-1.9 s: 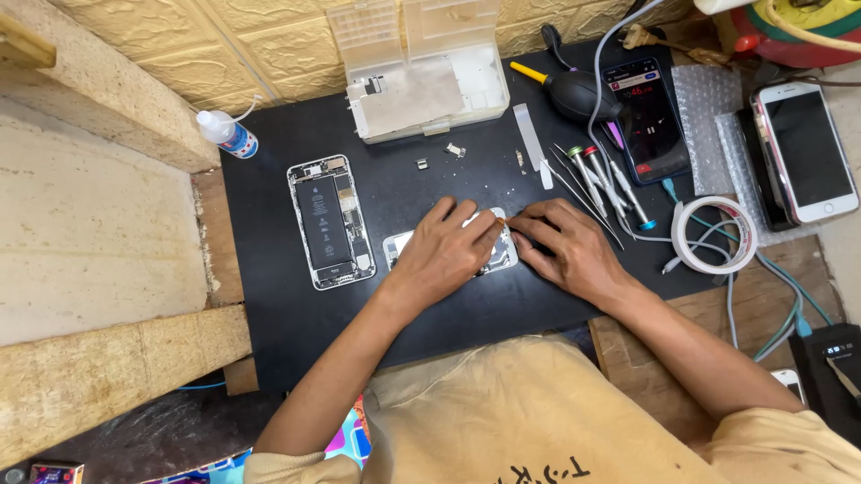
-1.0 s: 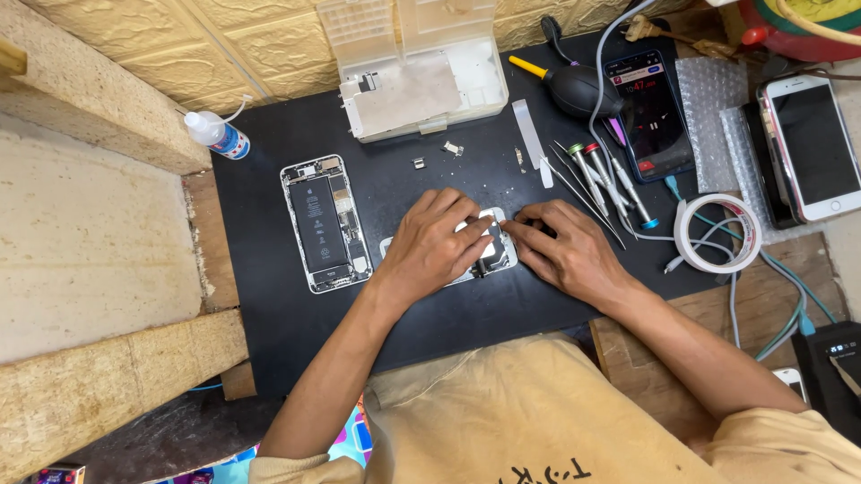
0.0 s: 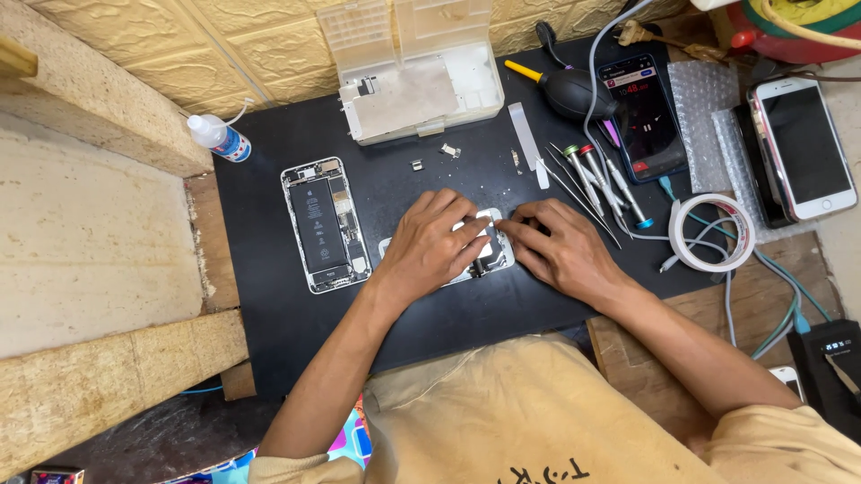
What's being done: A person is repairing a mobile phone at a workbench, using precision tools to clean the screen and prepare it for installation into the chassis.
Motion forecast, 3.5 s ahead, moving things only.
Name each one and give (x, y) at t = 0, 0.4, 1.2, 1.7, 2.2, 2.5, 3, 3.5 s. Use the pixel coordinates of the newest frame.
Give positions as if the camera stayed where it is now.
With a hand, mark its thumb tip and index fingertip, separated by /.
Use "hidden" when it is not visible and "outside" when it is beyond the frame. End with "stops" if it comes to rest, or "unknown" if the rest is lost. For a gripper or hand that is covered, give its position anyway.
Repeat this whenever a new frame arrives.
left hand: (487, 237)/(484, 228) (487, 236)/(484, 228) (486, 237)/(483, 230) (487, 242)/(482, 234) (427, 271)/(437, 252) (422, 308)/(391, 247) (423, 288)/(397, 238) (440, 289)/(429, 250)
right hand: (508, 232)/(501, 228) (510, 235)/(501, 230) (512, 237)/(502, 231) (514, 234)/(505, 234) (508, 257)/(501, 251) (499, 271)/(500, 248) (502, 263)/(498, 246) (510, 263)/(502, 257)

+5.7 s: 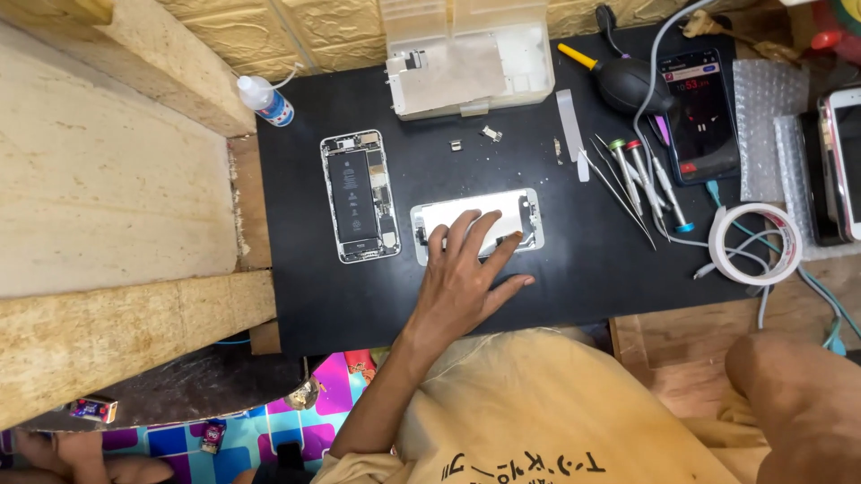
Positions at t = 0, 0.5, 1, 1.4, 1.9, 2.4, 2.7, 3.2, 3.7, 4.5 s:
small narrow metal bracket: (557, 148) (557, 148) (557, 148) (562, 147) (576, 157) (536, 201) (536, 199) (534, 195) (562, 158) hidden

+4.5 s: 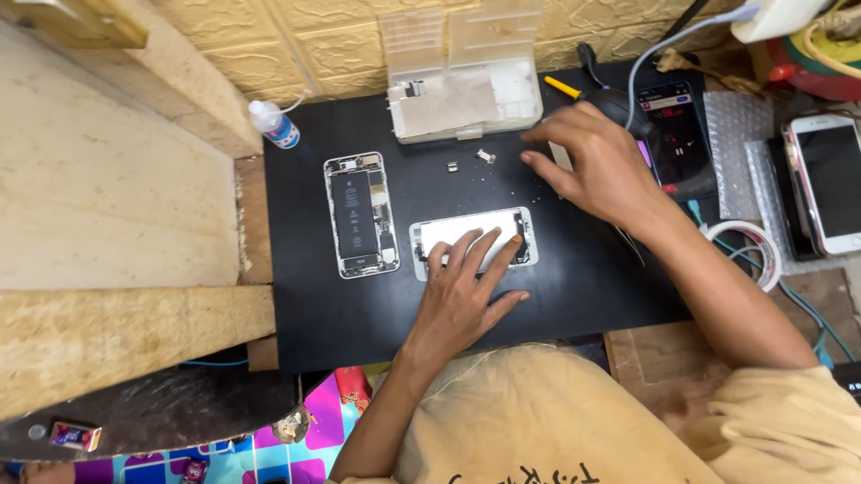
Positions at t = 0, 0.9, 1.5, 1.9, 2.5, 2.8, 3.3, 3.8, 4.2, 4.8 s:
silver metal screen backplate: (445, 102) (453, 122) (482, 178) (508, 222) (507, 243) (517, 237) (524, 238) (529, 235) (526, 231) (520, 227)
left hand: (528, 293)/(521, 241) (488, 276)/(452, 235) (475, 231)/(455, 225) (493, 256)/(463, 209) (486, 251)/(464, 210) (488, 250)/(469, 210) (490, 249)/(471, 203) (508, 282)/(501, 260) (510, 273)/(515, 263) (512, 265)/(511, 255)
right hand: (525, 158)/(526, 141) (465, 170)/(461, 88) (505, 220)/(501, 198) (529, 211)/(513, 198) (535, 244)/(528, 231) (545, 239)/(539, 227) (556, 249)/(554, 236) (562, 247)/(560, 234) (559, 245)/(560, 233) (552, 243)/(554, 231)

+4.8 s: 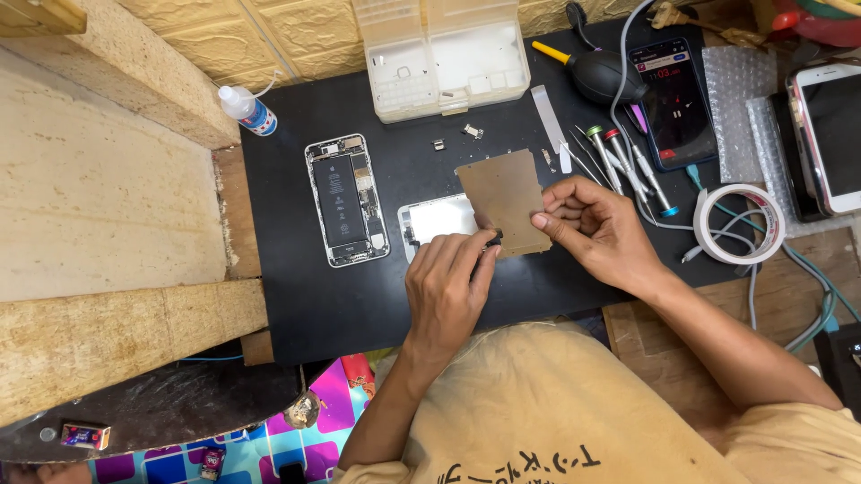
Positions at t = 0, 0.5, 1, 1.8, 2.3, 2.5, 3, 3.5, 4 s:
silver metal screen backplate: (506, 203) (512, 205) (528, 215) (534, 221) (526, 224) (524, 223) (520, 227) (513, 219) (497, 210)
left hand: (497, 243)/(496, 233) (499, 249)/(501, 248) (497, 253)/(500, 253) (493, 251)/(500, 250) (494, 254)/(495, 250) (496, 255)/(493, 239) (498, 257)/(489, 231) (499, 257)/(490, 229) (491, 248)/(476, 211)
right hand: (541, 218)/(542, 205) (544, 220)/(545, 208) (548, 237)/(551, 227) (543, 247)/(548, 235) (537, 246)/(541, 231) (535, 245)/(540, 231) (538, 250)/(543, 233) (538, 238)/(538, 216) (529, 215)/(518, 194)

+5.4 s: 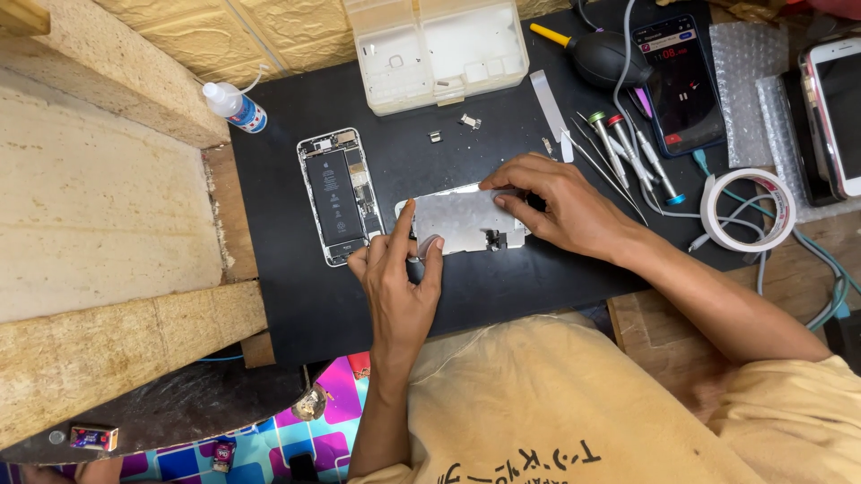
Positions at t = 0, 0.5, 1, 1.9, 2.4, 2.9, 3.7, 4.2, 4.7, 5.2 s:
right hand: (497, 200)/(486, 192) (501, 233)/(487, 231) (498, 242)/(497, 239) (491, 247)/(487, 236) (491, 247)/(488, 239) (494, 245)/(489, 236) (497, 243)/(494, 239) (492, 243)/(498, 241) (493, 233)/(500, 231) (493, 239)/(498, 238)

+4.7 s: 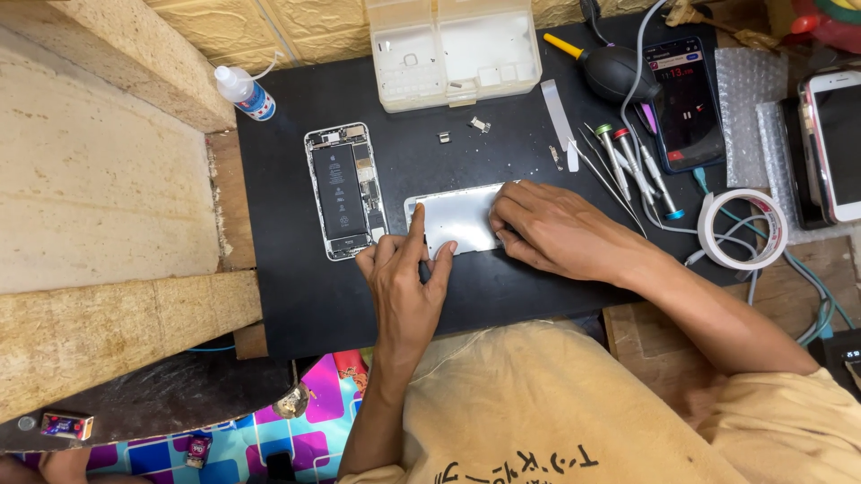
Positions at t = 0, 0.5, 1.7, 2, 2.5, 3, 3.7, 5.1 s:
left hand: (453, 245)/(422, 209) (447, 240)/(417, 205) (457, 242)/(428, 210) (453, 242)/(433, 212) (492, 248)/(487, 229) (507, 242)/(505, 234) (505, 246)/(500, 242) (507, 248)/(503, 242)
right hand: (500, 233)/(507, 232) (499, 239)/(504, 239) (512, 232)/(515, 230) (515, 235)/(517, 231) (521, 234)/(528, 233) stops

